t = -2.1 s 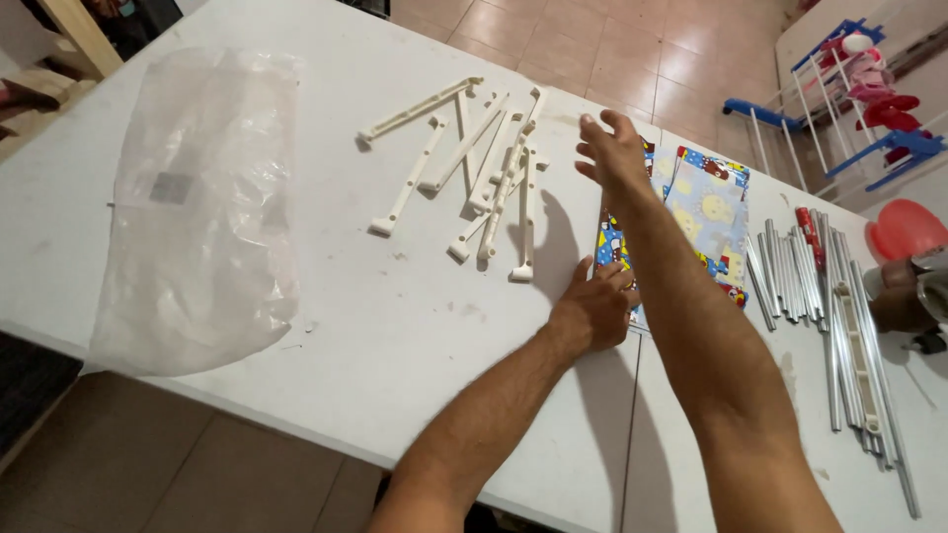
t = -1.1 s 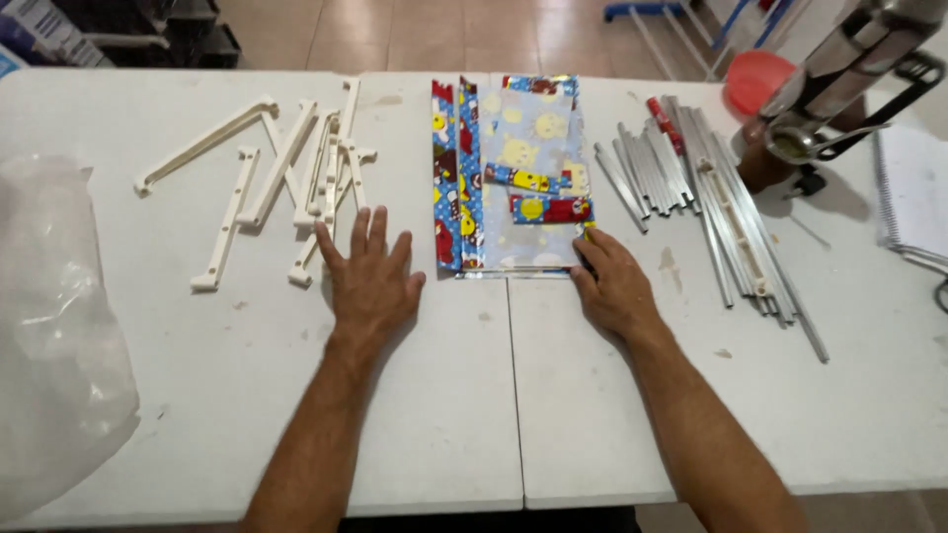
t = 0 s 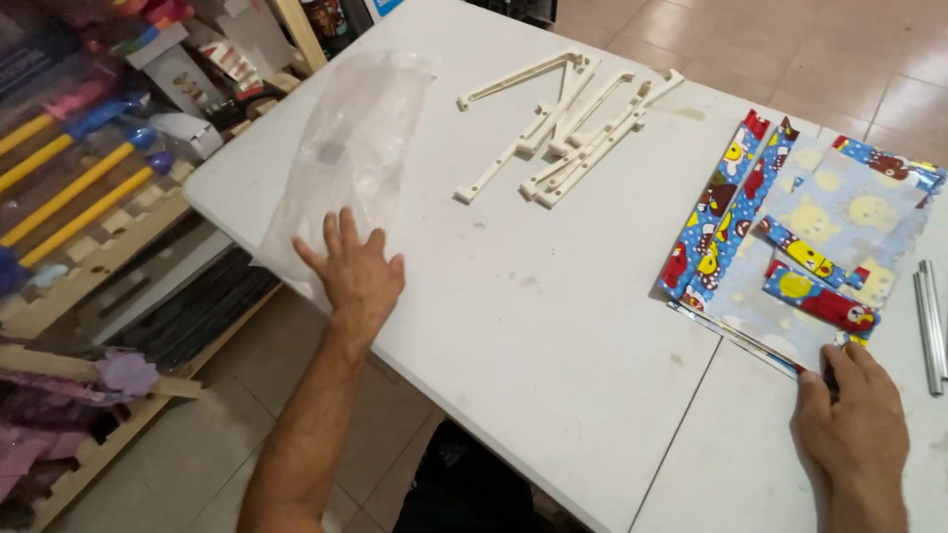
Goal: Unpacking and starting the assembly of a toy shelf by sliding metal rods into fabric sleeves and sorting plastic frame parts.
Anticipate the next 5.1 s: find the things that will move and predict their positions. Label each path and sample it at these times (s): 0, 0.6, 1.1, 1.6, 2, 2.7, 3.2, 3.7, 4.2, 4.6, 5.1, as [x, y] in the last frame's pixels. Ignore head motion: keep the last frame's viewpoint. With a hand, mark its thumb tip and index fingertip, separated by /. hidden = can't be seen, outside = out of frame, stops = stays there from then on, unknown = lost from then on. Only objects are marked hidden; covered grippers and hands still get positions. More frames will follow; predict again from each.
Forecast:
clear plastic bag: [345, 166] [384, 116] [472, 124] stops
small fabric sleeve with yellow bears: [847, 215] [847, 215] [846, 215] [843, 216] [815, 263] [742, 305] [759, 282] [767, 292] [767, 291] [742, 302] [709, 289]
short metal rod: [926, 329] [926, 329] [926, 329] [916, 338] [920, 337] outside [773, 363] [760, 361] [757, 362] [737, 373] [686, 365]
left hand: [404, 260]/[384, 237] [406, 191]/[416, 159] [801, 263]/[797, 233] [777, 261]/[772, 248] [735, 291]/[744, 285] [697, 392]/[704, 371] [693, 318]/[688, 321] [701, 324]/[698, 323] [699, 329]/[697, 327] [692, 350]/[700, 345] [703, 367]/[708, 362]
right hand: [813, 374]/[833, 350] [814, 380]/[823, 350] [846, 377]/[862, 354] [909, 397]/[910, 402] [910, 393]/[912, 391] outside [856, 374]/[826, 379] [838, 368]/[815, 384] [820, 371]/[814, 377] [786, 376]/[791, 384] [740, 382]/[745, 374]

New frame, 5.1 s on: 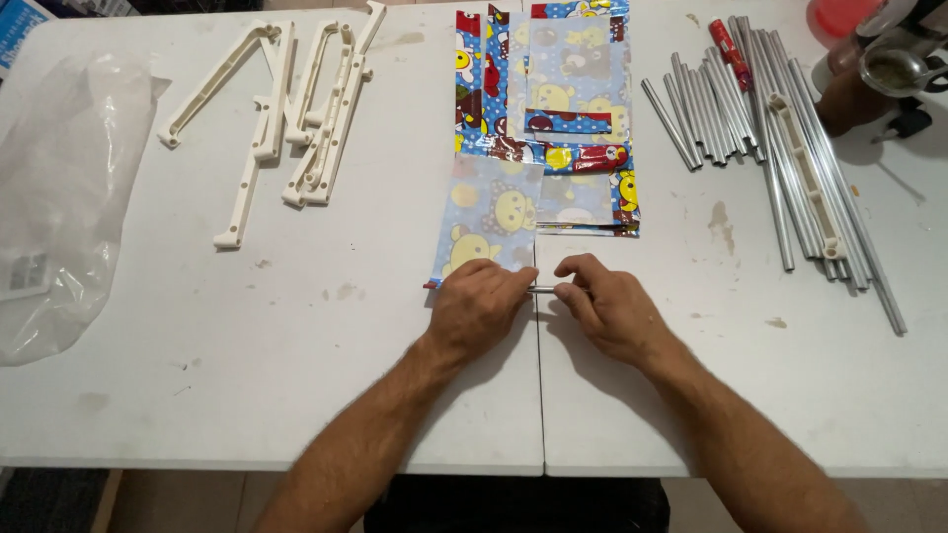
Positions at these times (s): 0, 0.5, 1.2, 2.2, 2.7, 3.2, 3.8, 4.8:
small fabric sleeve with yellow bears: [492, 216] [499, 229] [512, 316] hidden hidden hidden hidden hidden
short metal rod: [518, 290] [511, 297] [523, 408] hidden hidden hidden hidden hidden
short metal rod: [670, 124] [670, 124] [670, 124] [661, 146] [675, 140] [685, 154] [697, 169] [697, 169]
left hand: [529, 286]/[532, 278] [534, 292]/[537, 293] [558, 334]/[546, 289] [550, 354]/[557, 338] [516, 488]/[510, 479] outside/[654, 528] [781, 521]/[797, 483] unknown
right hand: [560, 283]/[563, 271] [587, 255]/[574, 240] [649, 186]/[674, 165] [687, 189]/[693, 171] [701, 190]/[708, 165] [827, 416]/[836, 398] [664, 532]/[663, 523] [603, 231]/[601, 226]

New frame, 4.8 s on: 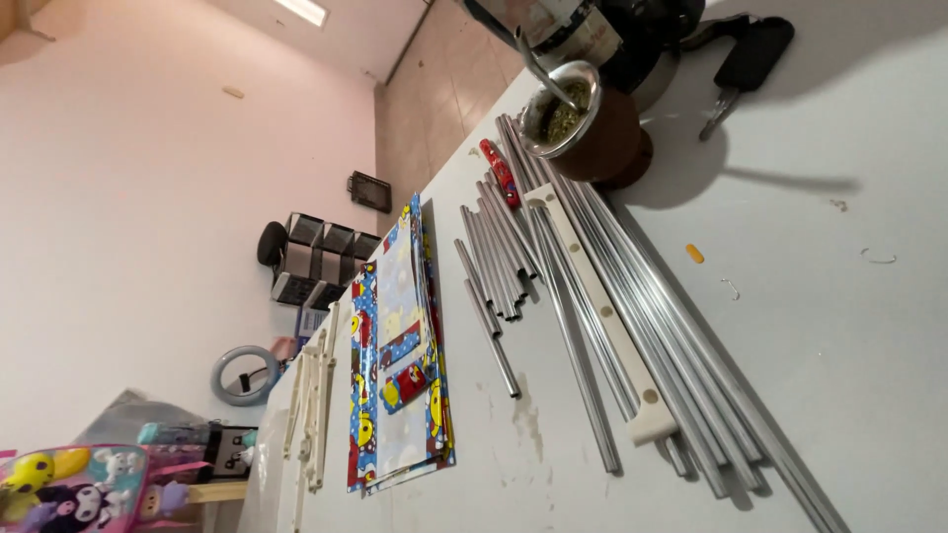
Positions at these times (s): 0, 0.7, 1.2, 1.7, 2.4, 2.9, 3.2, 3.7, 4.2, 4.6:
right hand: [617, 346]/[619, 336] [783, 501]/[791, 499] outside unknown

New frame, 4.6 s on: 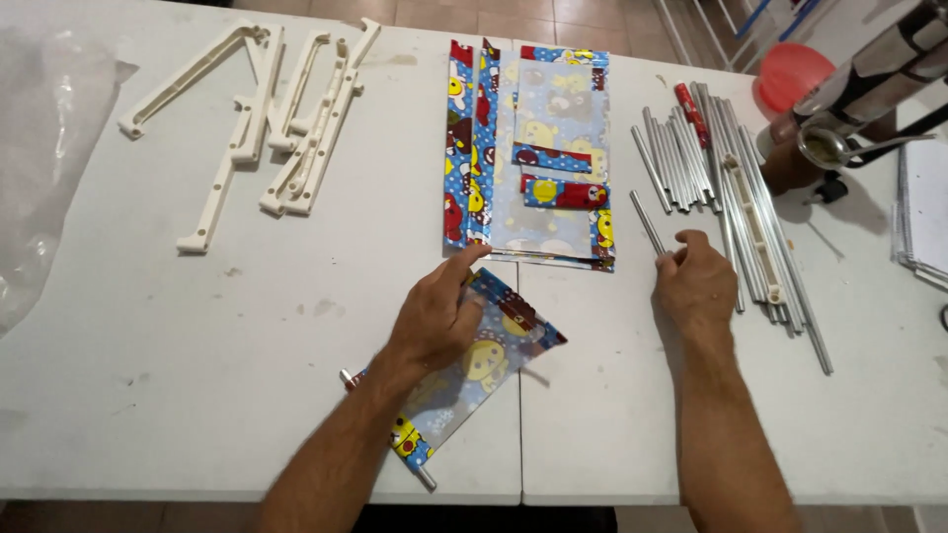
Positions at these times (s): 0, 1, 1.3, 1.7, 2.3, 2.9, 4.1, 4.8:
small fabric sleeve with yellow bears: [462, 370] [432, 375] [438, 371] [441, 368] [457, 353] [462, 351] [492, 380] [430, 354]
short metal rod: [388, 431] [392, 435] [392, 438] [391, 438] [393, 434] [420, 441] [455, 435] [454, 441]
short metal rod: [649, 227] [548, 305] [534, 339] [543, 327] [566, 299] [570, 290] [555, 314] [390, 282]
left hand: [470, 305]/[496, 257] [440, 250]/[464, 262] [445, 250]/[467, 267] [448, 249]/[468, 269] [438, 246]/[454, 263] [434, 245]/[448, 259] [507, 312]/[505, 308] [371, 303]/[372, 282]
right hand: [666, 263]/[678, 247] [577, 310]/[573, 300] [566, 335]/[560, 323] [573, 324]/[569, 313] [600, 297]/[599, 285] [606, 287]/[606, 283] [590, 292]/[597, 273] [642, 291]/[621, 251]

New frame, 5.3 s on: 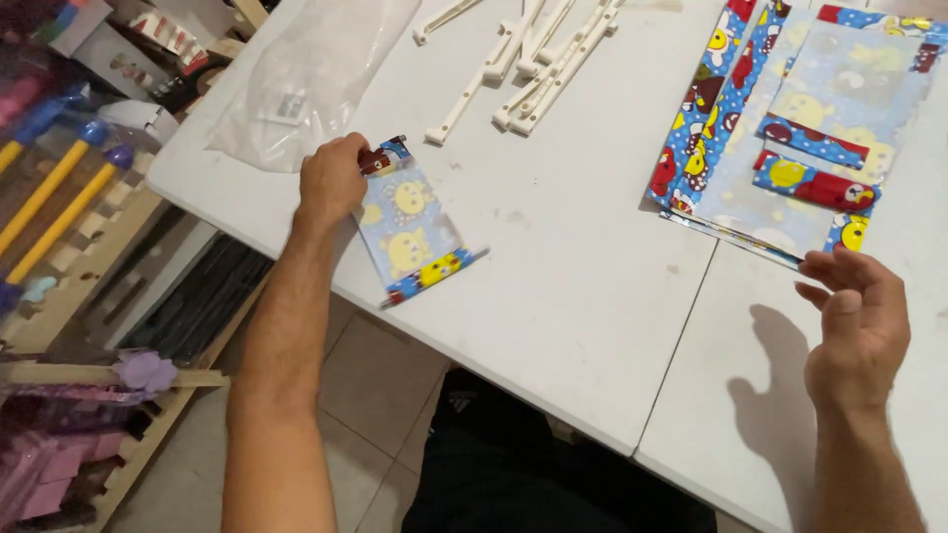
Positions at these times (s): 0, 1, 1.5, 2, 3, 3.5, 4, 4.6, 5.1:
small fabric sleeve with yellow bears: [407, 222] [350, 200] stops
small fabric sleeve with brown bear: [841, 86] [841, 86] [861, 107] [777, 310] [686, 364] [690, 363] [687, 363] [661, 356] [651, 335]
short metal rod: [434, 277] [311, 258] stops
short metal rod: [370, 151] [385, 134] stops
short metal rod: outside outside outside [915, 213] [947, 238] [779, 285] [775, 280] [781, 285] [735, 278]
left hand: [343, 174]/[365, 161] [755, 187]/[778, 177] [808, 172]/[827, 151] [757, 345]/[747, 302] [694, 294]/[718, 270] [730, 291]/[713, 265] [733, 296]/[715, 265] [726, 280]/[729, 270] [733, 283]/[755, 264]
right hand: [847, 284]/[841, 254] [875, 279]/[874, 284] [903, 266]/outside [912, 266]/[925, 277] outside [815, 281]/[817, 281] [815, 280]/[826, 278] [799, 281]/[820, 259] [763, 295]/[792, 263]

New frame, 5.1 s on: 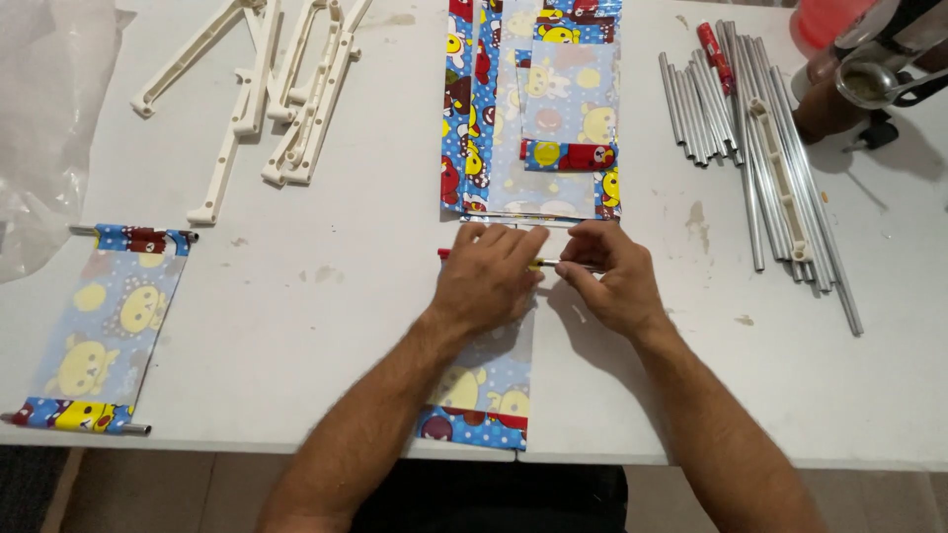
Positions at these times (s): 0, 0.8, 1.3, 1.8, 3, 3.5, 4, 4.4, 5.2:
small fabric sleeve with brown bear: [483, 348] [504, 347] [499, 354] [467, 345] [465, 342] [410, 339] [76, 339] [87, 349] [93, 367]
short metal rod: [533, 264] [496, 240] [488, 243] [480, 251] [480, 251] [466, 259] [189, 266] [133, 254] [124, 271]
short metal rod: hidden hidden [698, 196] [662, 382] [552, 430] [406, 420] [23, 412] [53, 447] [88, 462]
left hand: [535, 267]/[543, 245] [497, 241]/[509, 237] [515, 276]/[519, 261] [506, 427]/[512, 416] [511, 427]/[508, 411] [446, 406]/[451, 395] [99, 382]/[120, 387] [97, 437]/[108, 415] [545, 227]/[566, 206]
right hand: [561, 267]/[570, 233] [650, 177]/[680, 155] [706, 236]/[720, 222] [678, 393]/[665, 374] [572, 418]/[568, 405] [518, 443]/[519, 376] [503, 448]/[501, 398] [525, 458]/[512, 397] [702, 213]/[713, 208]

